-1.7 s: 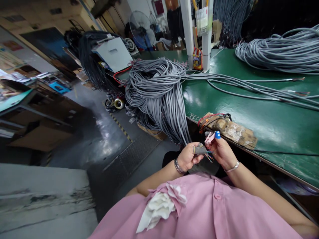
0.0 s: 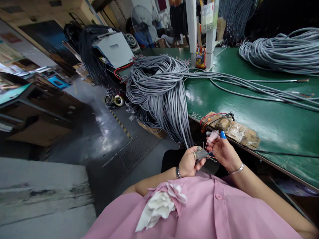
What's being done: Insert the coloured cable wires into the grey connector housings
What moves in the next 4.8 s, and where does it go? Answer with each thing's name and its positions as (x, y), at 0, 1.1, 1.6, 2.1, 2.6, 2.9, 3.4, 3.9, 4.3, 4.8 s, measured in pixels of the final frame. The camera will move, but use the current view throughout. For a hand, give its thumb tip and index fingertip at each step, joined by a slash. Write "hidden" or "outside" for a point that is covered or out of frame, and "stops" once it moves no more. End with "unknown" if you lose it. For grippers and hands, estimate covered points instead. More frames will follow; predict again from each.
left hand: (205, 152)/(203, 155) (205, 151)/(202, 154) (204, 146)/(201, 149) (203, 150)/(201, 153) (204, 147)/(202, 151) (203, 146)/(201, 150) (202, 148)/(201, 154) (204, 147)/(202, 150) (204, 147)/(202, 150) (203, 149)/(201, 152)

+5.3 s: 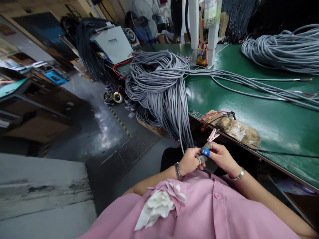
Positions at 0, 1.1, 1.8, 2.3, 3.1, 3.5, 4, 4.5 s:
grey cable with coloured wire ends: (200, 157) (195, 152) (196, 151) (193, 149) (203, 149) stops
left hand: (209, 158)/(206, 159) (199, 149)/(200, 156) (199, 148)/(200, 153) (196, 146)/(195, 151) (208, 148)/(207, 151) (206, 149)/(204, 154) (208, 147)/(206, 151) (208, 150)/(206, 154)
right hand: (205, 152)/(204, 153) (204, 151)/(204, 153) (203, 148)/(204, 150) (222, 140)/(212, 143) (221, 132)/(212, 134) (219, 133)/(213, 135) (220, 132)/(210, 136) (222, 132)/(212, 137)

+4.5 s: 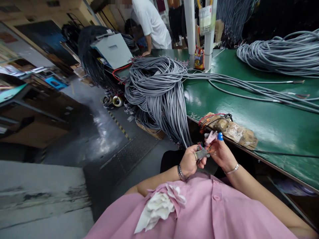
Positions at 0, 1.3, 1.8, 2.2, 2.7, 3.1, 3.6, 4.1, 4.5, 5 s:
left hand: (206, 151)/(204, 156) (202, 148)/(201, 152) (203, 146)/(203, 151) (203, 149)/(201, 154) (201, 148)/(201, 153) (203, 147)/(202, 152) (201, 149)/(201, 154) (202, 145)/(202, 149) (202, 147)/(202, 151) (203, 153)/(202, 158)
right hand: (220, 133)/(210, 139) (216, 135)/(210, 137) (215, 135)/(210, 137) (218, 134)/(211, 136) (219, 134)/(210, 138) (218, 133)/(210, 135) (219, 133)/(211, 137) (217, 134)/(210, 135) (219, 134)/(211, 136) (208, 152)/(208, 153)

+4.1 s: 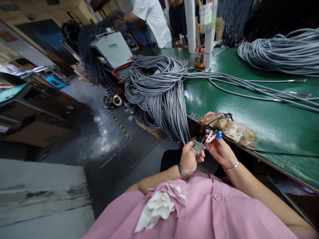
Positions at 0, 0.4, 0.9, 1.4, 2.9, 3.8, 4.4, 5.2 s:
grey cable with coloured wire ends: (198, 147) (198, 149) (199, 155) (199, 155) (199, 148) (197, 149) (198, 147) (196, 151)
left hand: (202, 145)/(202, 149) (202, 147)/(202, 151) (203, 153)/(202, 158) (204, 154)/(203, 158) (204, 147)/(204, 150) (202, 147)/(201, 150) (203, 147)/(202, 149) (201, 152)/(201, 153)
right hand: (217, 133)/(210, 135) (220, 133)/(211, 135) (208, 152)/(208, 152) (209, 151)/(207, 152) (216, 134)/(210, 141) (216, 135)/(210, 138) (219, 133)/(209, 137) (224, 135)/(211, 139)

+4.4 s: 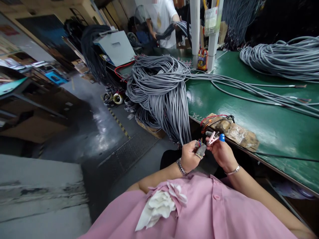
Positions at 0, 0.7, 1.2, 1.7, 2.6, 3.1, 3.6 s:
small bunch of grey cables: (253, 89) (253, 89) (253, 89) (253, 89) (262, 93) (260, 92) (255, 91)
right hand: (221, 135)/(211, 138) (226, 137)/(213, 140) (221, 154)/(217, 155) (280, 119)/(275, 117) (282, 121)/(274, 120) stops

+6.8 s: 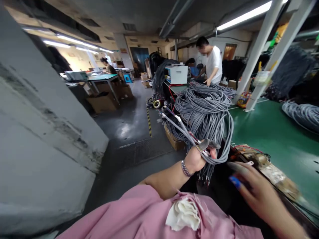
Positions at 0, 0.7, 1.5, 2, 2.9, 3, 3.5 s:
small bunch of grey cables: (204, 151) (190, 153) (213, 155) (210, 162) (221, 164) (221, 164) (219, 166)
left hand: (206, 139)/(216, 147) (181, 140)/(193, 145) (216, 170)/(214, 170) (206, 157)/(207, 154) (212, 172)/(209, 171) (211, 171)/(209, 174) (202, 169)/(200, 170)

